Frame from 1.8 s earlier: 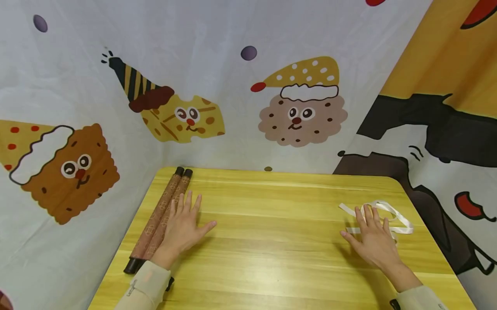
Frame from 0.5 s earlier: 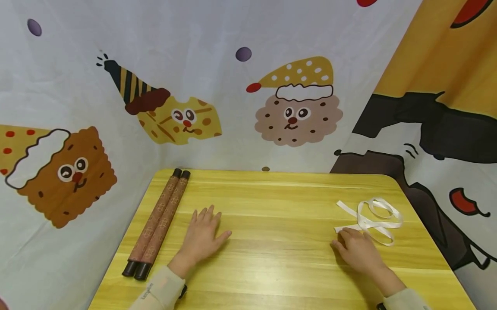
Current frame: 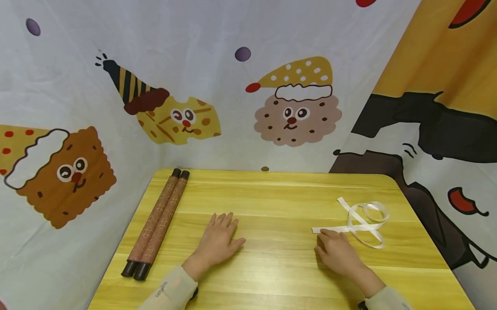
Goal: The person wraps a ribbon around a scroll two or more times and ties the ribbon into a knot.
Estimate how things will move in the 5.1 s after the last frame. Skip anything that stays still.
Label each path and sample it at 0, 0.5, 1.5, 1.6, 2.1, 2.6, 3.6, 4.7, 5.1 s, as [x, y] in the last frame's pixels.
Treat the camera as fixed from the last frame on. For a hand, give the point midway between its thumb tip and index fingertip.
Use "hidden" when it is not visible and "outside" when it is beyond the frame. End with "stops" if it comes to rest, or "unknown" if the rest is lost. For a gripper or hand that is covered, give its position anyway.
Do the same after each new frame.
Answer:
white satin ribbon: [360, 226] [347, 229] [332, 231] [332, 231] [327, 232] [326, 231] [315, 233] [307, 233] [299, 232]
left hand: [242, 231] [261, 237] [272, 245] [272, 245] [266, 244] [256, 241] [268, 245] unknown
right hand: [319, 243] [300, 243] [276, 244] [276, 245] [291, 245] [302, 243] [288, 246] [314, 245] [324, 243]

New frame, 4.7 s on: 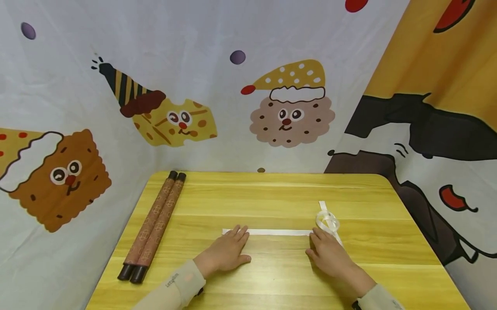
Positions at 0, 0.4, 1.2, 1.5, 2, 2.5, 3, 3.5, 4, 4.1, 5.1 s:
white satin ribbon: [303, 232] [295, 231] [294, 228] stops
right hand: [311, 244] [320, 242] [339, 239] [348, 238] [356, 239] stops

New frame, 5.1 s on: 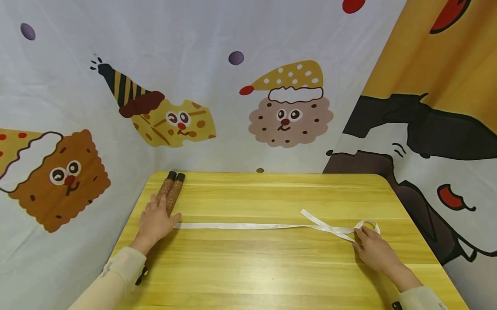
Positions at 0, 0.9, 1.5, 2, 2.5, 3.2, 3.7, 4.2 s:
brown rolled scroll with black ends: [155, 225] [155, 225] [157, 224] [159, 220] [174, 215] [207, 220] [230, 231] [248, 233]
left hand: [171, 205] [163, 209] [162, 222] [165, 219] [179, 214] [210, 213] [234, 220] [252, 222]

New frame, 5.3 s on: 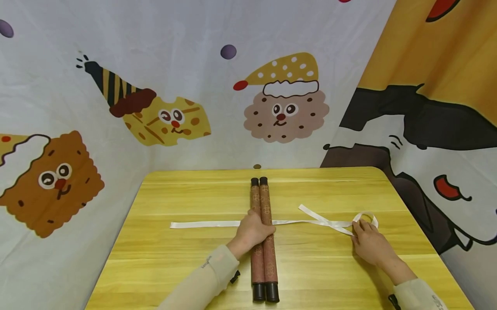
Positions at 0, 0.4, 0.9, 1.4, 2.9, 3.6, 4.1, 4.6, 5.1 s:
white satin ribbon: [292, 222] [292, 222] [291, 222] [292, 222] [284, 222] stops
left hand: [262, 220] [262, 221] [268, 227] [247, 220] [219, 226] [201, 219] [198, 216] [202, 213] [220, 218]
right hand: [355, 230] [355, 230] [355, 230] [356, 230] [355, 231] [355, 231] [356, 231] [351, 229] [333, 225]

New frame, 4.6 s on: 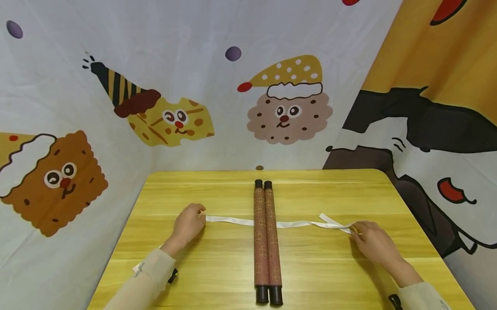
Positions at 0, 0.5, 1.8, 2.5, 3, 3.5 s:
left hand: [205, 214] [223, 219] [233, 226] [235, 227] [239, 227] [239, 227]
right hand: [354, 231] [335, 227] [317, 227] [314, 226] [309, 224] [307, 222]

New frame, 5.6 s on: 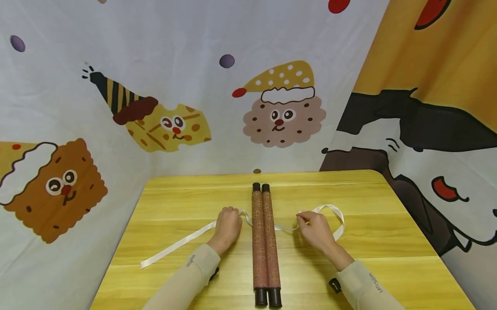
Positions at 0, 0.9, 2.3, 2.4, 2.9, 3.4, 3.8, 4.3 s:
white satin ribbon: [279, 228] [278, 226] [262, 209] [263, 209] [263, 213] [265, 214] [266, 215] [270, 218]
left hand: [238, 219] [247, 208] [269, 209] [269, 210] [266, 213] [267, 215] stops
right hand: [299, 218] [289, 207] [261, 208] [261, 207] [268, 202] [268, 212] [271, 218] [286, 217]

